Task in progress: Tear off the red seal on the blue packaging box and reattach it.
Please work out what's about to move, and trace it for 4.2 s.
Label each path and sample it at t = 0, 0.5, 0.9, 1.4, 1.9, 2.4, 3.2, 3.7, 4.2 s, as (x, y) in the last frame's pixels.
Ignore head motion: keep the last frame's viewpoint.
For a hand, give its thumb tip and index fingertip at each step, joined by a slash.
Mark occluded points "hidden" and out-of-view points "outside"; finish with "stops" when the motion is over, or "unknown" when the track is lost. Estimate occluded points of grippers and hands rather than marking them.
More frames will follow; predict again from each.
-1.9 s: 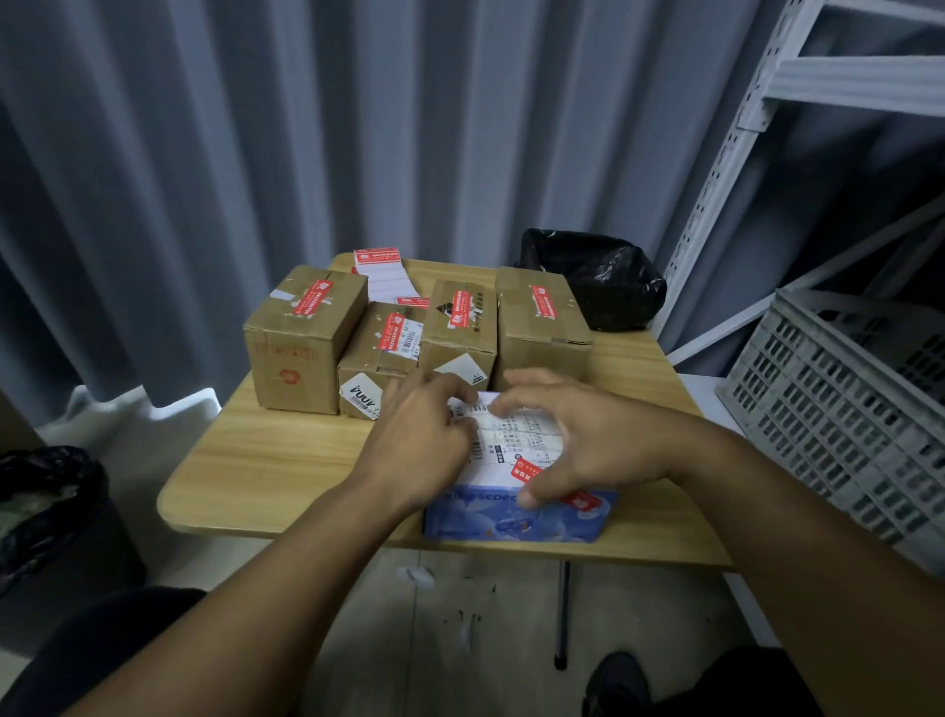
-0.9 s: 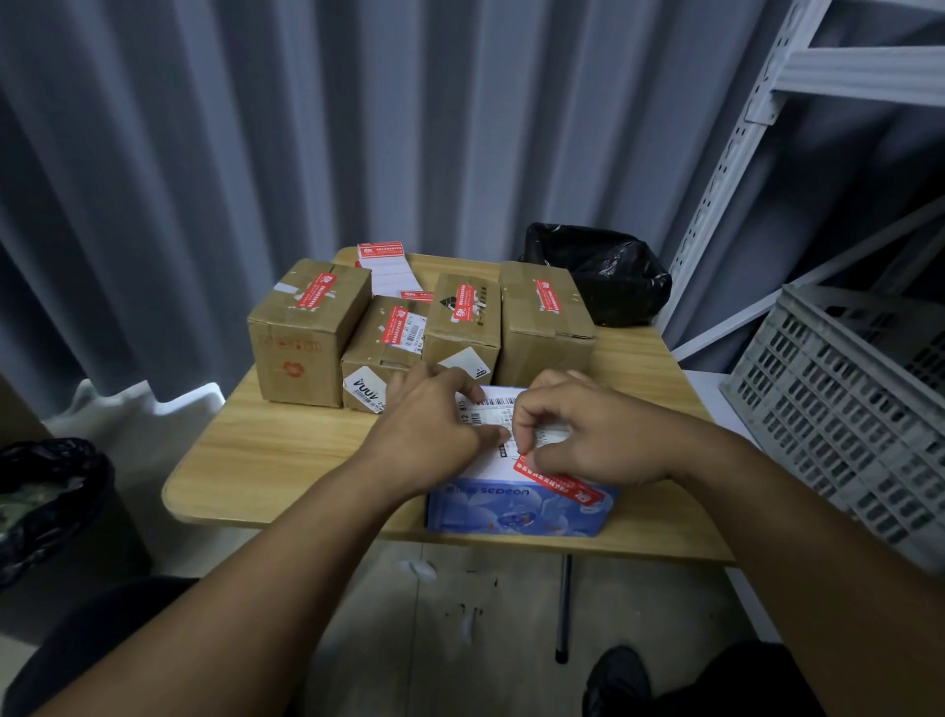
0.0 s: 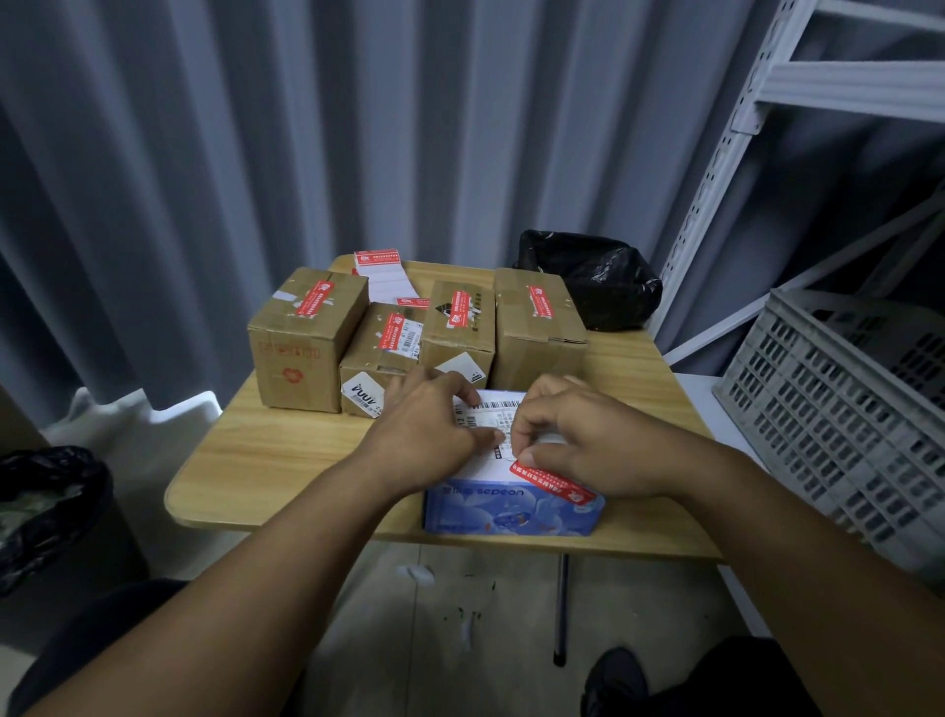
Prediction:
red seal sticker: (551, 482) (551, 482) (551, 482) (551, 482) (551, 482) (556, 486) (560, 504) (566, 510) (571, 527)
right hand: (518, 460)/(513, 458) (517, 455)/(523, 459) (514, 454)/(525, 459) (520, 456)/(519, 460) (545, 444)/(505, 425) (554, 490)/(554, 480) (565, 504)/(570, 497) (572, 510)/(574, 504) (577, 530)/(577, 520)

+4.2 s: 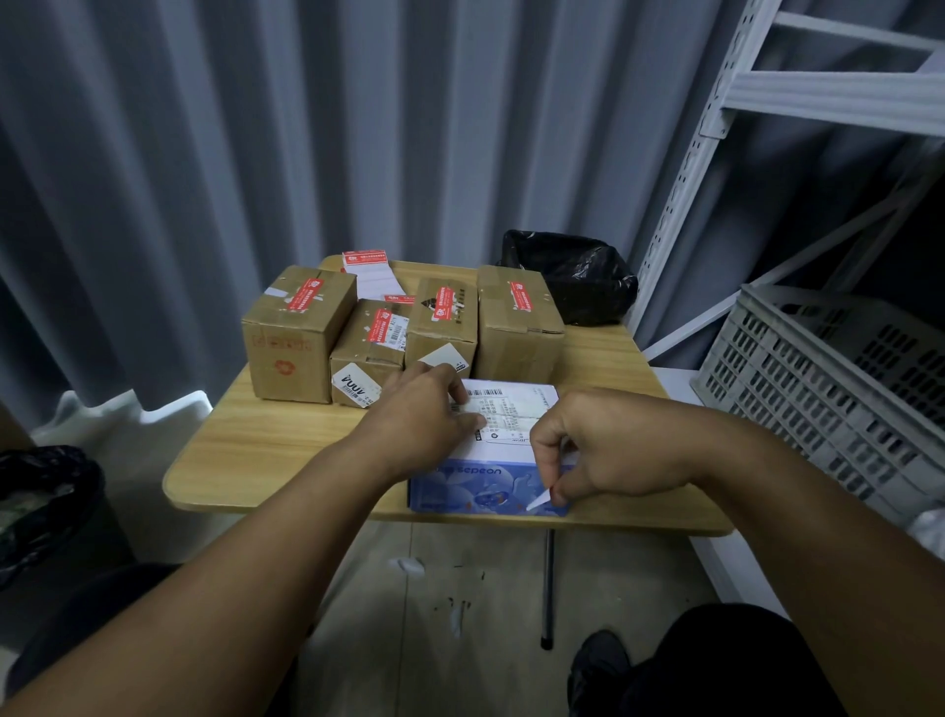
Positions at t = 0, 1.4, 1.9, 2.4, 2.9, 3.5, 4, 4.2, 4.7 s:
red seal sticker: (546, 497) (525, 416) (512, 396) (508, 380) (509, 393) (505, 411) stops
left hand: (482, 409)/(466, 391) (506, 396)/(500, 400) (485, 380)/(483, 386) (470, 370)/(471, 376) (471, 381)/(469, 391) (479, 394)/(470, 404) stops
right hand: (551, 499)/(551, 489) (524, 424)/(523, 405) (539, 412)/(526, 373) (543, 389)/(536, 357) (538, 394)/(539, 373) (527, 408)/(538, 396) stops

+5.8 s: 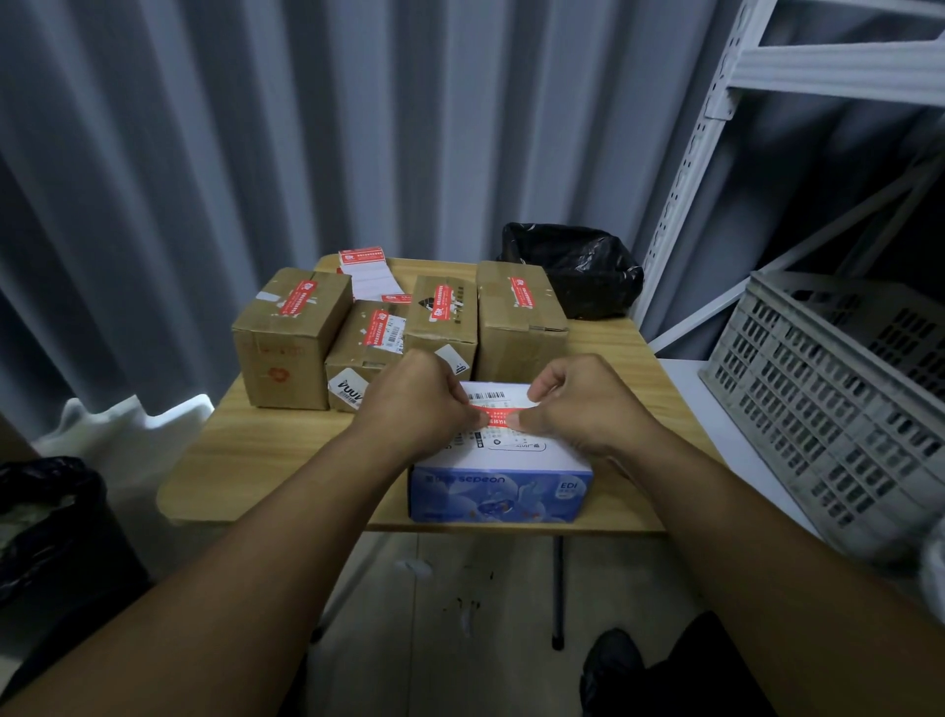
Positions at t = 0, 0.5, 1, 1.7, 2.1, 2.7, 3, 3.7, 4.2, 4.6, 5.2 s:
left hand: (486, 413)/(468, 416) (488, 415)/(466, 415) (485, 409)/(464, 412) (483, 407)/(465, 412) (483, 409)/(466, 412) (483, 407)/(465, 410) (478, 404)/(462, 413) (465, 399)/(457, 413) (466, 397)/(458, 409) (467, 397)/(458, 413) (436, 400)/(445, 401)
right hand: (505, 420)/(529, 403) (509, 422)/(533, 396) (502, 401)/(528, 393) (502, 406)/(526, 383) (517, 403)/(530, 371) (539, 401)/(529, 384) (553, 393)/(530, 392) (503, 400)/(537, 386) (495, 398)/(535, 384) (486, 398)/(537, 383) (471, 397)/(535, 380)

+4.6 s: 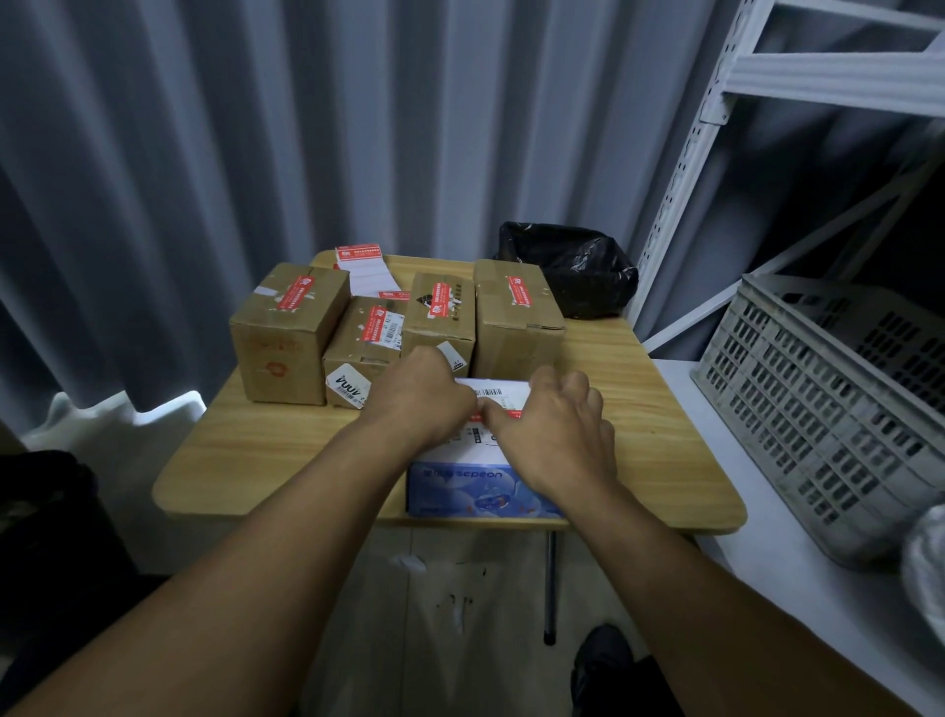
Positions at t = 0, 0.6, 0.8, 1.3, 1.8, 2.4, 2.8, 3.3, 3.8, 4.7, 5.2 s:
blue and white packaging box: (495, 449) (495, 449) (495, 449) (495, 449) (495, 449) (495, 449) (495, 449) (497, 448) (514, 444) (501, 424) (501, 418)
red seal sticker: (502, 414) (502, 414) (502, 414) (502, 414) (502, 414) (502, 414) (502, 414) (501, 414) (510, 392) hidden hidden
red seal sticker: hidden hidden hidden hidden hidden hidden hidden hidden hidden (482, 484) (492, 456)
left hand: (465, 393)/(456, 408) (435, 395)/(443, 396) (438, 392)/(441, 392) (440, 393)/(443, 395) (473, 403)/(459, 400) (479, 394)/(460, 402) (443, 386)/(456, 393) (492, 464)/(442, 392) (492, 430)/(451, 403) (468, 429)/(460, 398) (453, 380)/(445, 389)
right hand: (484, 394)/(534, 380) (469, 392)/(532, 377) (455, 391)/(527, 378) (458, 397)/(522, 388) (504, 401)/(524, 381) (521, 397)/(545, 385) (555, 399)/(548, 385) (539, 388)/(557, 410) (558, 351)/(576, 400) (549, 344)/(562, 379) (529, 370)/(535, 396)

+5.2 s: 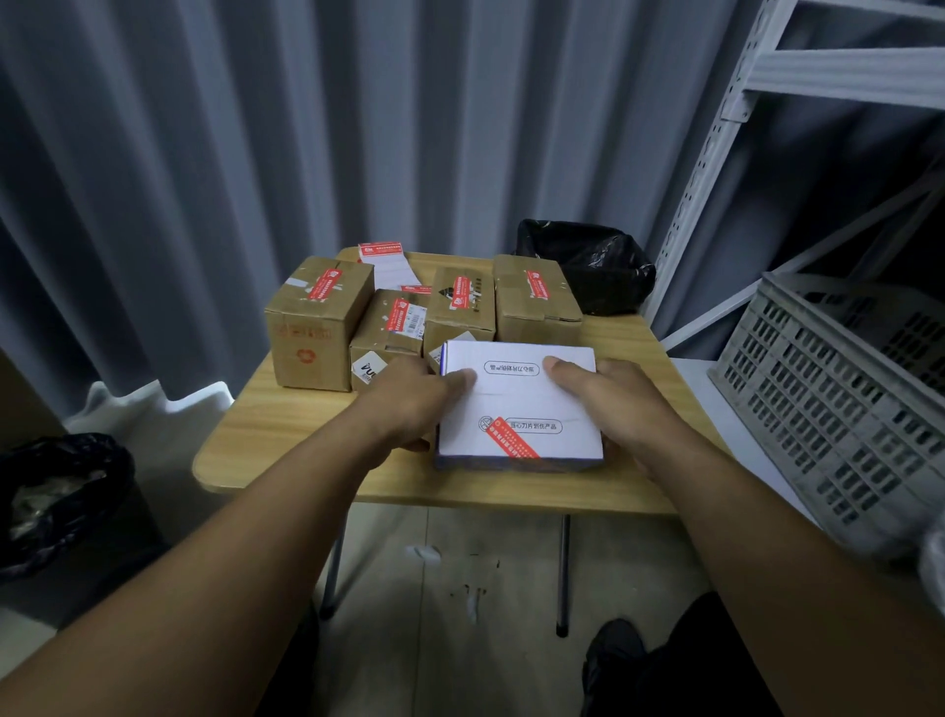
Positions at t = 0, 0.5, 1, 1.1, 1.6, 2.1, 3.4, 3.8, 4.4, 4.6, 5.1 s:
red seal sticker: (511, 439) (518, 430) (514, 425) (514, 425) (514, 425) (514, 425) (519, 434) (516, 431) (512, 444) (516, 450) (525, 457)
left hand: (475, 367)/(466, 376) (503, 399)/(484, 402) (473, 384)/(467, 391) (468, 385)/(464, 396) (465, 390)/(460, 405) (465, 389)/(460, 402) (464, 391)/(456, 397) (465, 390)/(440, 369) (465, 391)/(440, 378) (465, 391)/(439, 380) (464, 392)/(439, 387)
right hand: (548, 358)/(553, 385) (541, 384)/(550, 397) (514, 389)/(497, 372) (514, 399)/(488, 386) (515, 405)/(494, 398) (508, 408)/(494, 404) (518, 420)/(508, 416) (536, 414)/(502, 378) (519, 435)/(518, 441) (523, 441)/(523, 447) (535, 448)/(529, 453)

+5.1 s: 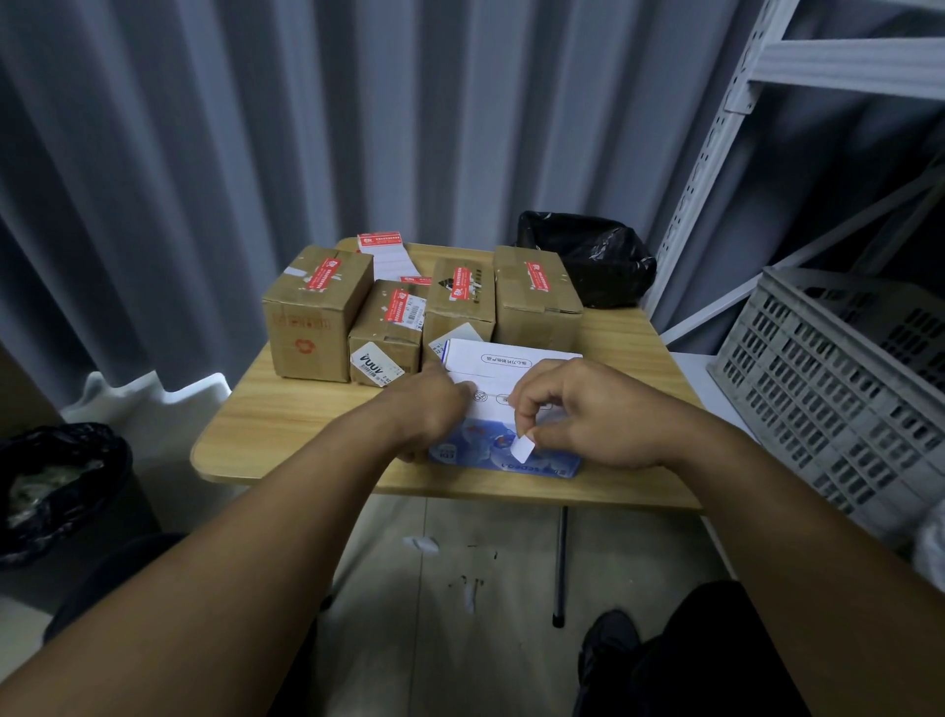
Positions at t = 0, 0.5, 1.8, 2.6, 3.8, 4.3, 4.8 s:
red seal sticker: (524, 448) (530, 466) (530, 354) (523, 333) (557, 214) (576, 178) hidden
left hand: (463, 383)/(438, 378) (455, 388)/(439, 386) (517, 363)/(526, 370) (518, 362)/(512, 354) (551, 211)/(554, 213) (562, 178)/(568, 186) (558, 179)/(569, 182)
right hand: (533, 439)/(528, 444) (542, 456)/(529, 456) (526, 341)/(537, 355) (520, 326)/(533, 333) (563, 210)/(560, 205) (580, 174)/(576, 173) (573, 180)/(571, 177)

